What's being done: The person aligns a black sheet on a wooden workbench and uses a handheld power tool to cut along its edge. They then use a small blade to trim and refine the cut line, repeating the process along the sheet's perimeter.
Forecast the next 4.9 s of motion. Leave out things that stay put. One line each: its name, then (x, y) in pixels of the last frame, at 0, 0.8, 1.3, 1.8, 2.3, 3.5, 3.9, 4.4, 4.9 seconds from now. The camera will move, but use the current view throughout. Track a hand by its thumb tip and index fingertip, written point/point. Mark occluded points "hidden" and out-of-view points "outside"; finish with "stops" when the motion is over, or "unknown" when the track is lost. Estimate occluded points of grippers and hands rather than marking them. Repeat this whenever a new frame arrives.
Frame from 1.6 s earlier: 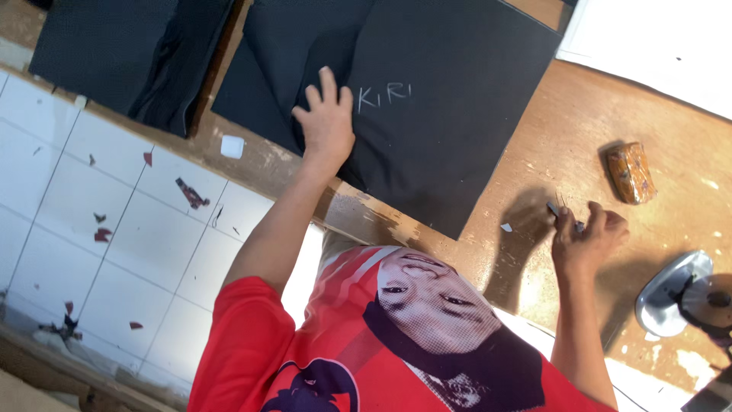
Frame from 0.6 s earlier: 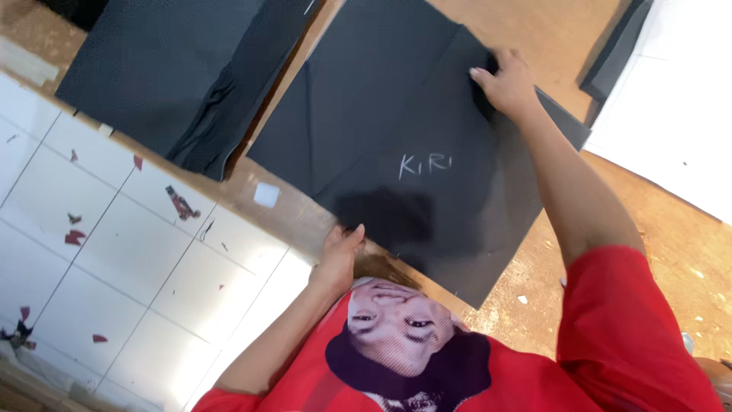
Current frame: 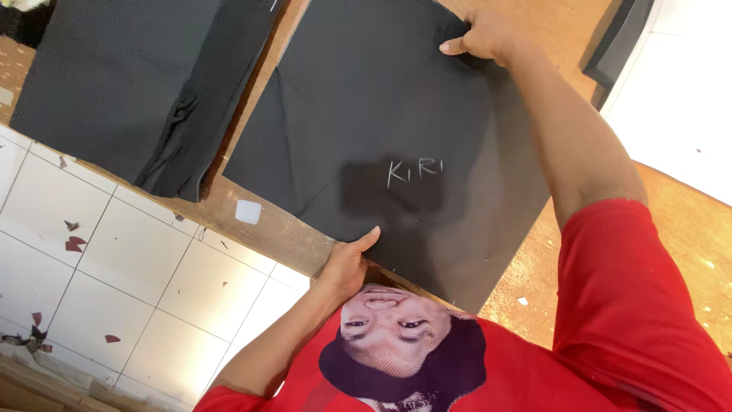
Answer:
black fabric stack marked KIRI: (400, 149) (417, 113) (385, 160) (156, 102) (154, 103) (192, 85) (147, 59) stops
cloth-wrapped thread snips: hidden (569, 310) (569, 310) (569, 310) (569, 310) (569, 310) (569, 310) (569, 310) (550, 322)
white tailor's chalk: (248, 212) (248, 212) (248, 212) (248, 212) (248, 212) hidden (507, 283) hidden hidden
left hand: (374, 230)/(374, 218) (304, 262)/(297, 247) (230, 298)/(225, 262) (54, 155)/(29, 163) (63, 156)/(13, 173) (106, 97)/(53, 82) (193, 160)/(130, 139) outside/(368, 399) outside
right hand: (444, 49)/(461, 23) outside (534, 5)/outside unknown

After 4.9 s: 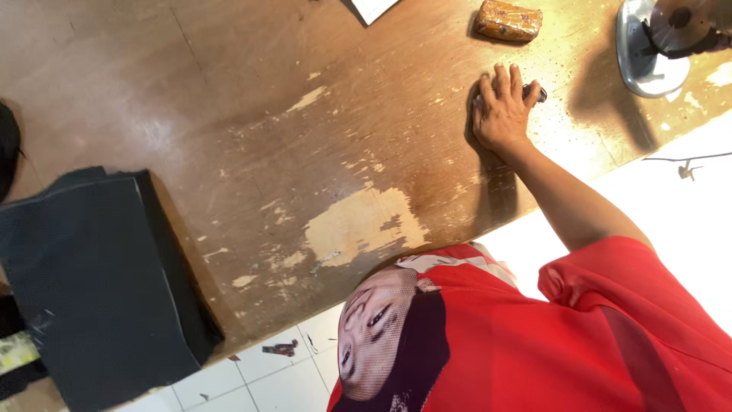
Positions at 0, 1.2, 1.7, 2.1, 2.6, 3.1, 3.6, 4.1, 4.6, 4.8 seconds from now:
cloth-wrapped thread snips: (534, 93) (466, 62) (456, 55) (377, 97) (317, 124) (253, 154) stops
white tailor's chalk: hidden (437, 79) (449, 38) (370, 84) (236, 156) (229, 140) stops
brown tape-wrapped weight: (509, 22) (441, 13) (462, 7) (369, 57) (235, 115) (238, 109) stops
white paper pattern: (374, 9) (374, 9) (374, 9) (374, 9) (374, 9) (374, 9) outside outside outside outside
left hand: (404, 367)/(397, 328) (278, 315)/(275, 312) (270, 250)/(253, 245) (282, 237)/(256, 230) (292, 234)/(266, 227) (281, 219)/(259, 214) (278, 191)/(262, 195) (270, 201)/(254, 205) (277, 210)/(261, 213) (284, 207)/(267, 208)
right hand: (477, 104)/(483, 79) (439, 27)/(438, 1) (451, 24)/outside (371, 69)/(381, 46) (235, 143)/(241, 107) outside outside outside outside (225, 26)/(225, 58)

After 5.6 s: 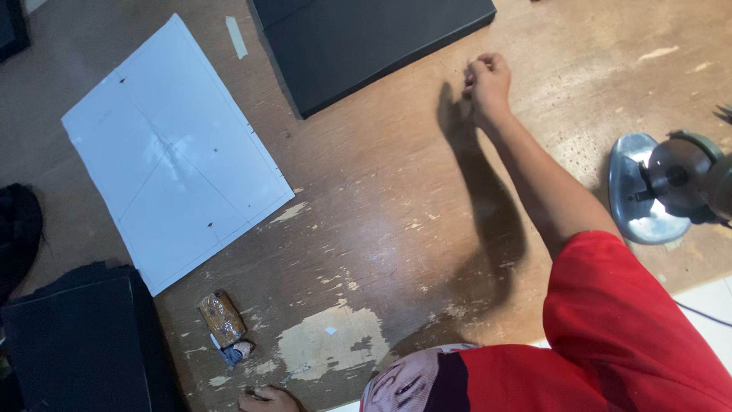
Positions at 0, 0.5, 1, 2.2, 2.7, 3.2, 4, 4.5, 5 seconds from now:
plain black creased fabric stack: (366, 40) (379, 23) (376, 13) (366, 22) (376, 23) (378, 76) (371, 156) (362, 180) (361, 172)
left hand: (252, 385)/(244, 390) (304, 265)/(295, 257) (325, 151)/(319, 150) (326, 93)/(324, 102) (329, 120)/(324, 122) (331, 194)/(326, 192) (356, 266)/(351, 263) (290, 270)/(286, 270) (306, 276)/(302, 283)
right hand: (470, 63)/(474, 61) (473, 18)/(496, 5) (466, 14)/(487, 18) (463, 15)/(470, 22) (472, 52)/(486, 61) (474, 146)/(495, 159) (489, 203)/(509, 212) (432, 278)/(455, 286) (465, 189)/(477, 181)

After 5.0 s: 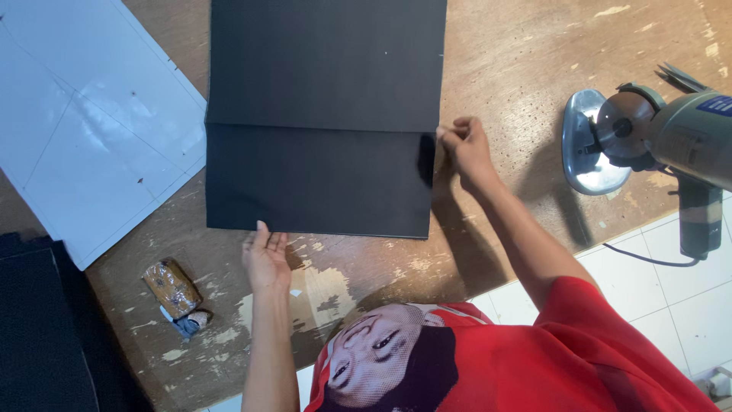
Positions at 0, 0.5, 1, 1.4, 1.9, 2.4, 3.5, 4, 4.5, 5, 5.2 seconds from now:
plain black creased fabric stack: (326, 105) (323, 103) (321, 110) (309, 139) (302, 168) (307, 166) (299, 194) (308, 191) stops
left hand: (262, 223)/(258, 231) (315, 216)/(315, 215) (313, 216)/(310, 216) (250, 244)/(245, 244) (194, 234)/(182, 231) (256, 291)/(245, 301) (219, 283)/(197, 294) (353, 242)/(340, 210) (356, 237)/(345, 208) (366, 231)/(356, 204) (367, 230)/(357, 201)
right hand: (441, 131)/(453, 123) (414, 49)/(411, 56) (413, 51)/(417, 56) (408, 141)/(408, 141) (402, 239)/(409, 244) (443, 132)/(454, 127) (421, 160)/(439, 162) (355, 200)/(358, 161) (361, 195)/(365, 158) (381, 238)/(393, 212) (415, 224)/(428, 200)

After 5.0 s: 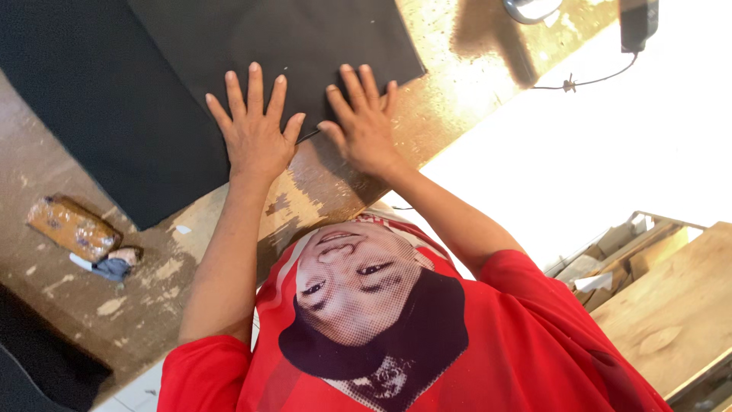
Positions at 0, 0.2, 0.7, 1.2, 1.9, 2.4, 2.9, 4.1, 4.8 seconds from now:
left hand: (302, 117)/(282, 80) (302, 115)/(282, 76) (306, 121)/(287, 84) (298, 127)/(281, 90) (283, 155)/(261, 121) (284, 150)/(262, 115) (277, 145)/(253, 110) (304, 157)/(300, 117) (296, 157)/(290, 118)
right hand: (322, 124)/(333, 86) (363, 100)/(375, 64) (407, 70)/(435, 41) (414, 84)/(429, 53) (330, 87)/(323, 34) (335, 78)/(327, 31) (330, 72)/(327, 23) (326, 91)/(332, 42) (569, 66)/(621, 35)

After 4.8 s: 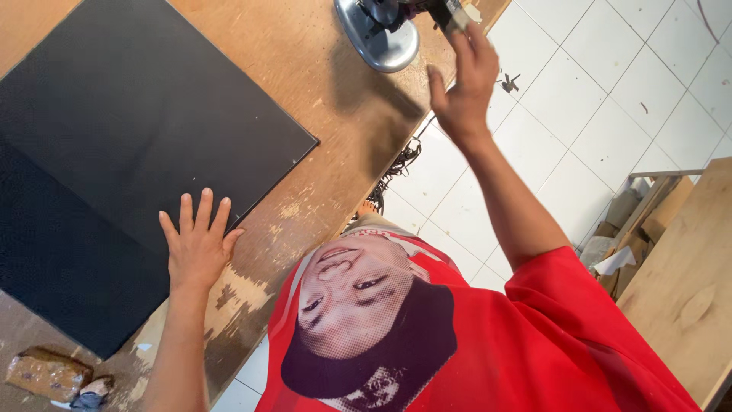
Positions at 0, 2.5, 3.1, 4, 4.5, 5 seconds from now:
electric rotary fabric cutter: (395, 17) (434, 7) outside (392, 54) (388, 123) (369, 131)
right hand: (426, 74)/(447, 38) (455, 100)/(440, 79) (430, 48)/(430, 46) (404, 120)/(408, 104) (402, 177)/(412, 174) (385, 184)/(390, 177)

